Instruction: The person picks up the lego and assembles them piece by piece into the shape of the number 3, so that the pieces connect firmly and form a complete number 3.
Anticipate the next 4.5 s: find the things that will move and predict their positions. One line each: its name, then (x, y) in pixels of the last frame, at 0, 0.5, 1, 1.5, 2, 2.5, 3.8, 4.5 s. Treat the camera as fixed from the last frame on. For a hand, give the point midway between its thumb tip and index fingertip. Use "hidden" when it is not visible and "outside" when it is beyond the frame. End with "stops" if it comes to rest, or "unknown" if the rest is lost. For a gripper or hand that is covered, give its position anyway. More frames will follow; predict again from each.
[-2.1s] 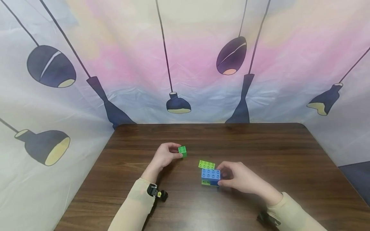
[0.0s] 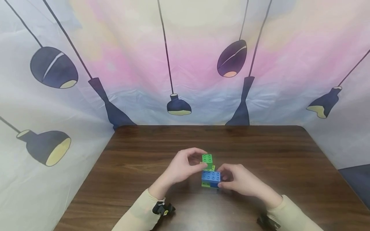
small green square lego brick: (208, 161) (214, 169) (215, 171) stops
left hand: (203, 161) (209, 169) (211, 171) (211, 173) stops

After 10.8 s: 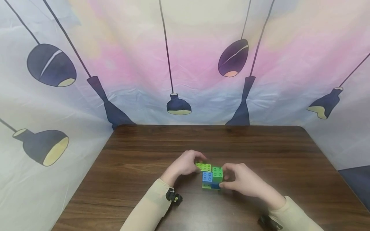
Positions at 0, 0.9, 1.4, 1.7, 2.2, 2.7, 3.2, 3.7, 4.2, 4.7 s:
flat lime green lego plate: (204, 167) (202, 167) (202, 167) (202, 167) (202, 167) (201, 165) (200, 160) (202, 155) (205, 157) (207, 161)
left hand: (198, 167) (197, 169) (198, 169) (198, 170) (198, 169) (198, 168) (197, 162) (200, 156) (203, 159) (207, 163)

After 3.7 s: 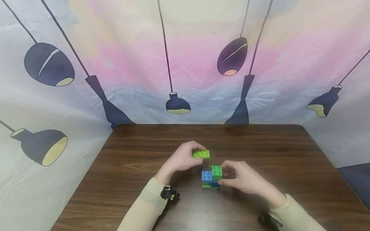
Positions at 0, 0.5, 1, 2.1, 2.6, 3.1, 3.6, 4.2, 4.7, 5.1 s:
flat lime green lego plate: (201, 154) (204, 156) (207, 159) (211, 164) stops
left hand: (199, 155) (203, 157) (206, 162) (210, 167) (211, 169) stops

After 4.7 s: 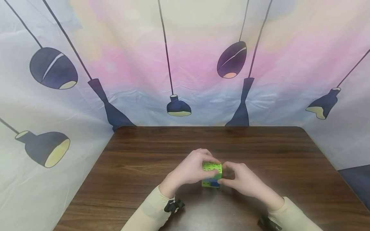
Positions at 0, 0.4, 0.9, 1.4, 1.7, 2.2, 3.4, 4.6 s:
left hand: (214, 170) (214, 170) (215, 170) (215, 170) (215, 171) (215, 171) (212, 170) (199, 179)

